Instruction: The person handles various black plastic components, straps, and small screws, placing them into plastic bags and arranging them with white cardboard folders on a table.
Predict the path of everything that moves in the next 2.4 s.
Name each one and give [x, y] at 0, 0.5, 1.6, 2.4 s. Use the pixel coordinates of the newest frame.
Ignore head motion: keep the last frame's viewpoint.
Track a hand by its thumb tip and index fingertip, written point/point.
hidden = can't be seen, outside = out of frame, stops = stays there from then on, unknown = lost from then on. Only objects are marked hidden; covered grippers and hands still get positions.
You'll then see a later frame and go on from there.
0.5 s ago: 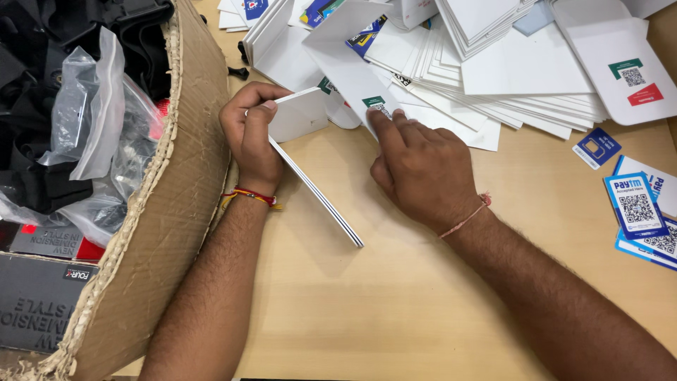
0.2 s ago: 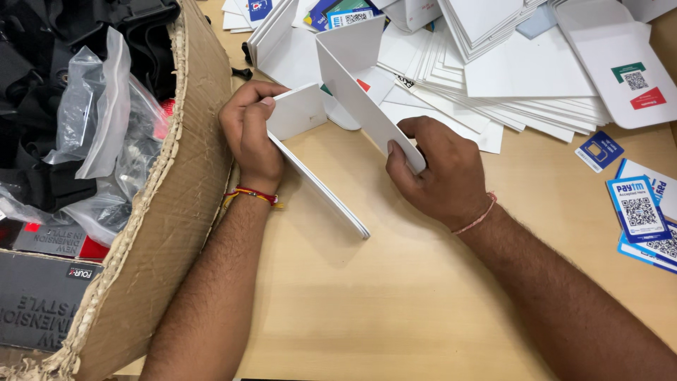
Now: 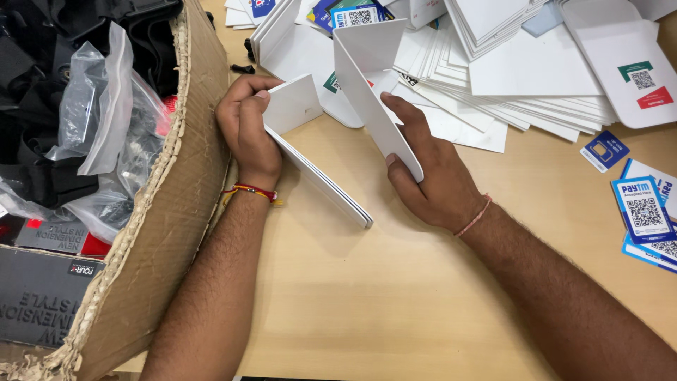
white L-shaped QR code stand: [368, 99] [301, 131] hidden hidden
white L-shaped QR code stand: [316, 66] [316, 66] [316, 66] [348, 96]
left hand: [260, 97]/[280, 92] [231, 95]/[261, 57] [267, 123]/[284, 113] [262, 119]/[280, 112]
right hand: [398, 160]/[394, 102] [363, 220]/[345, 176] [351, 172]/[351, 109] [354, 169]/[379, 96]

